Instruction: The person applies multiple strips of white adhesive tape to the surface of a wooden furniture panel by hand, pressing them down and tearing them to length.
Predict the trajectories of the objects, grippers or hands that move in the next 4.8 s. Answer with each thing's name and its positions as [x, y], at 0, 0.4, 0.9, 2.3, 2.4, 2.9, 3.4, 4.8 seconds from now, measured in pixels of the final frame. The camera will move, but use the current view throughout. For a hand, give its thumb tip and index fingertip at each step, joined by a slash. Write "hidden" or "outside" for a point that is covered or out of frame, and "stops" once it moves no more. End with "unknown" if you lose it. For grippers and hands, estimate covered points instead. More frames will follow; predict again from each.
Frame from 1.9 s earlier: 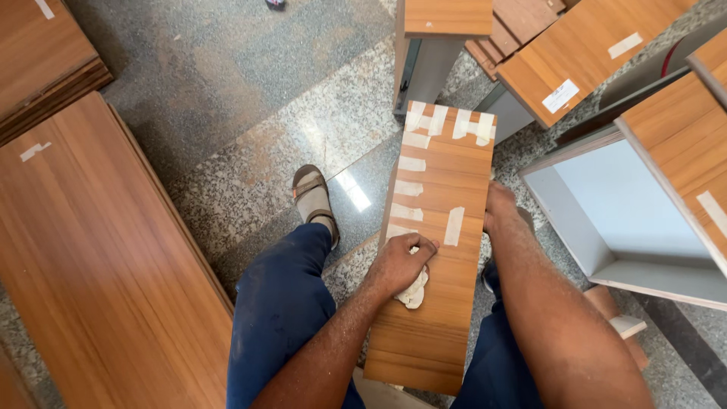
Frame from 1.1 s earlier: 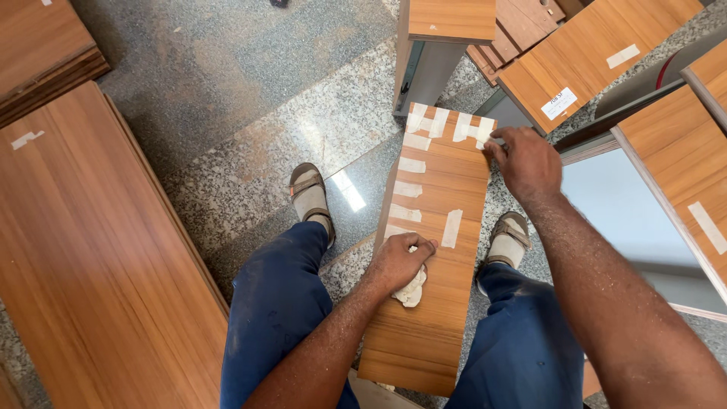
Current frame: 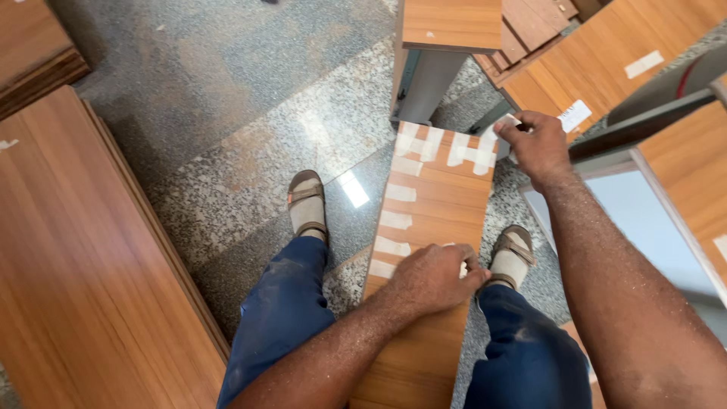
crumpled wad of masking tape: [462, 269] [457, 263] [457, 266] [453, 284] stops
right hand: [499, 128]/[502, 130] [482, 168]/[476, 173] [523, 170]/[521, 173] [490, 167]/[500, 161] [496, 154]/[507, 152] [492, 142]/[500, 141] [509, 110]/[516, 119] [457, 163]/[478, 152]

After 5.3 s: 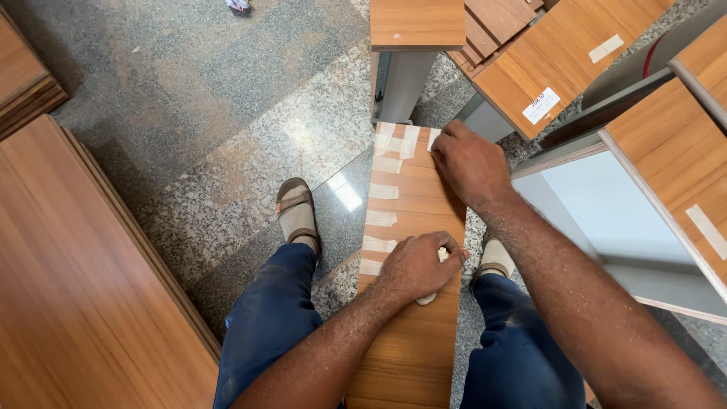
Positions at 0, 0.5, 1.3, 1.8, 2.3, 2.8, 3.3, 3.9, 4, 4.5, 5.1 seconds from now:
crumpled bunch of tape scraps: hidden hidden hidden hidden hidden hidden hidden hidden hidden [390, 145] [389, 128]
masking tape strip: [434, 140] [443, 122] hidden hidden hidden hidden hidden hidden hidden hidden hidden
masking tape strip: [451, 150] [451, 150] [451, 150] [437, 146] [458, 151] [462, 148] [483, 163] [483, 170] [503, 180] hidden hidden
right hand: [435, 157]/[444, 150] [440, 128]/[449, 116] [465, 106]/[454, 98] [438, 148]/[439, 134] [451, 161]/[452, 154] [466, 154]/[465, 149] [491, 176]/[491, 169] [485, 174]/[492, 180] [509, 163]/[514, 166] [381, 161]/[383, 136] [382, 156]/[382, 145]

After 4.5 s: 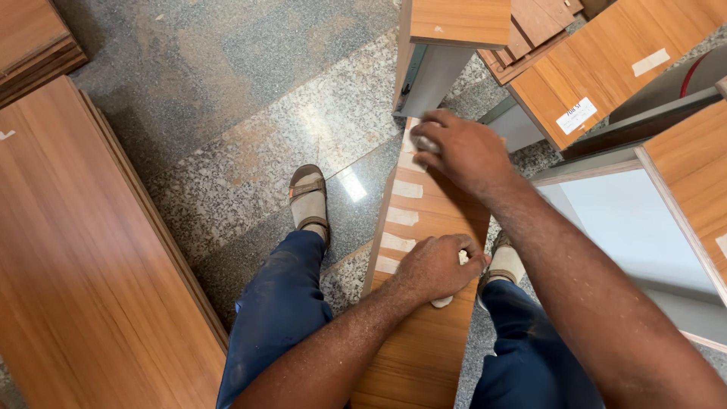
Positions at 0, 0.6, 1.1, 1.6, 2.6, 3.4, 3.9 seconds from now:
drawer with taped wooden front: [426, 265] [428, 264] [424, 263] [425, 264] [425, 260] [415, 254] [423, 255]
crumpled wad of masking tape: [453, 278] [456, 277] [453, 277] [454, 277] [453, 276] [419, 188] hidden
crumpled bunch of tape scraps: [426, 143] [425, 125] [451, 117] [442, 113] hidden hidden [488, 186]
masking tape strip: [410, 133] [409, 130] [417, 125] [420, 115] [422, 119] hidden hidden
left hand: [489, 264]/[473, 267] [486, 261]/[471, 266] [486, 263]/[470, 267] [487, 263]/[471, 266] [483, 259]/[470, 260] [443, 194]/[426, 184] [434, 161]/[406, 148]
right hand: [415, 158]/[419, 133] [415, 153]/[415, 142] [423, 121]/[422, 108] [420, 128]/[430, 124] [436, 118]/[434, 121] [486, 163]/[480, 168] [469, 172]/[463, 183]

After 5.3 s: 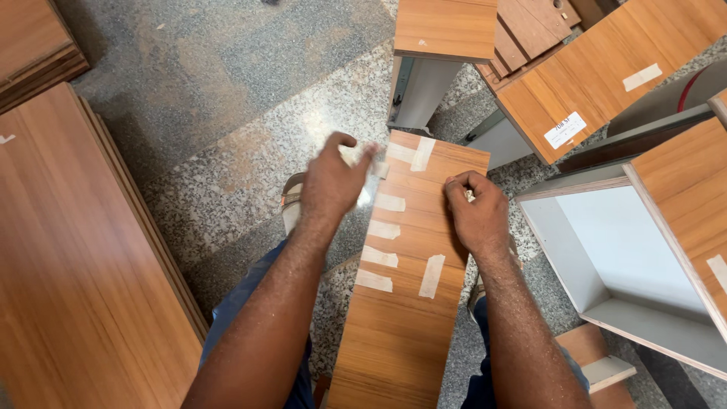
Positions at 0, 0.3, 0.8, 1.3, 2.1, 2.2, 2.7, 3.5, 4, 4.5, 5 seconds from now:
crumpled wad of masking tape: hidden [359, 169] [364, 220] [367, 161] hidden hidden hidden hidden hidden hidden hidden
crumpled bunch of tape scraps: [469, 195] [474, 204] [468, 206] [464, 206] hidden hidden hidden [462, 134] [453, 172] [443, 210] [434, 249]
masking tape strip: [423, 155] [423, 155] [423, 155] [423, 155] [418, 156] [420, 149] [423, 142] [431, 133] hidden hidden hidden
masking tape strip: [401, 152] [401, 152] [401, 152] [401, 152] [401, 152] [401, 152] [401, 152] [401, 152] [401, 152] [401, 152] [417, 162]
left hand: [372, 155]/[355, 151] [380, 168]/[371, 174] [382, 189]/[386, 197] [383, 159]/[379, 162] [394, 183]/[382, 182] [394, 183]/[383, 183] [397, 180]/[384, 182] [399, 177]/[385, 181] [401, 180]/[385, 184] [406, 174]/[392, 169] [414, 171]/[401, 169]
right hand: [452, 180]/[450, 192] [458, 174]/[457, 192] [504, 161]/[468, 176] [485, 166]/[465, 178] [409, 167]/[423, 151] [417, 165]/[427, 152] [416, 168]/[429, 164] [435, 128]/[445, 130] [437, 143]/[441, 143] [488, 114]/[474, 96] [423, 221]/[416, 226]

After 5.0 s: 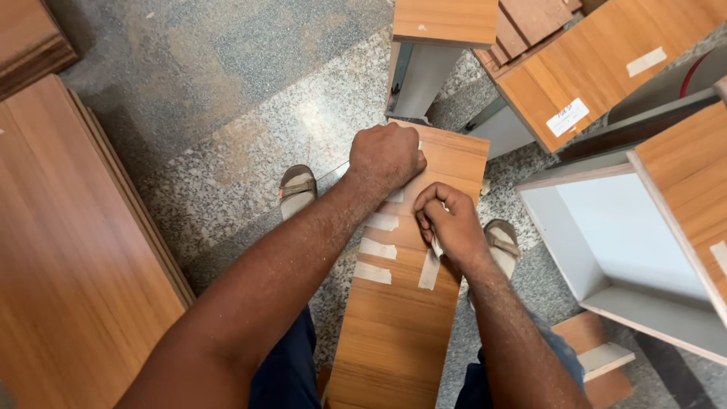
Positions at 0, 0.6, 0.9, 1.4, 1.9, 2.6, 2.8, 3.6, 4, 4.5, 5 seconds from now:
crumpled bunch of tape scraps: [438, 233] [439, 212] [445, 212] [437, 212] [433, 212] [439, 208] [441, 212] [436, 212] [436, 213] [439, 214] [433, 211]
masking tape strip: [418, 145] hidden hidden hidden hidden [365, 162] hidden hidden hidden hidden hidden
left hand: [415, 155]/[402, 153] [414, 153]/[409, 145] [408, 143]/[404, 134] [412, 149]/[410, 138] [413, 144]/[406, 138] [360, 159]/[367, 165] [334, 156]/[335, 155] [390, 207]/[394, 197] [389, 196]/[388, 189] [395, 188]/[390, 180] [392, 209]/[392, 193]

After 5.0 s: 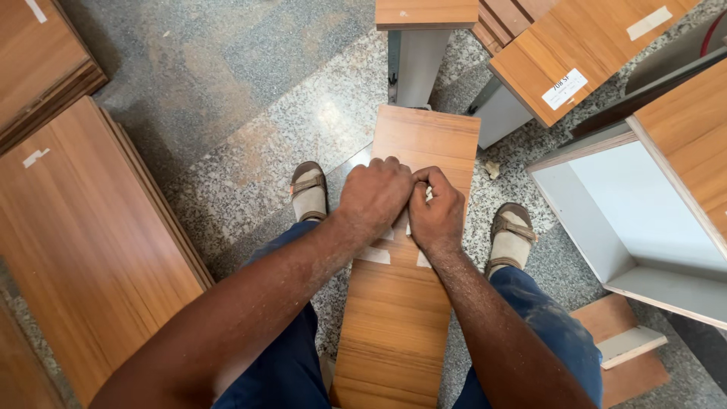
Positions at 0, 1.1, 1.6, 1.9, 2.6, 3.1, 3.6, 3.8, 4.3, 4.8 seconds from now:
crumpled wad of masking tape: hidden [363, 214] [358, 177] [363, 185] [376, 207] [360, 234] [365, 217] hidden hidden hidden
left hand: [388, 196]/[387, 181] [371, 179]/[370, 187] [365, 182]/[366, 174] [393, 221]/[385, 214] [383, 206]/[368, 196] [369, 204]/[359, 203] [380, 218]/[370, 220] [398, 245]/[379, 236] [389, 234]/[378, 234] [398, 243]/[395, 237]

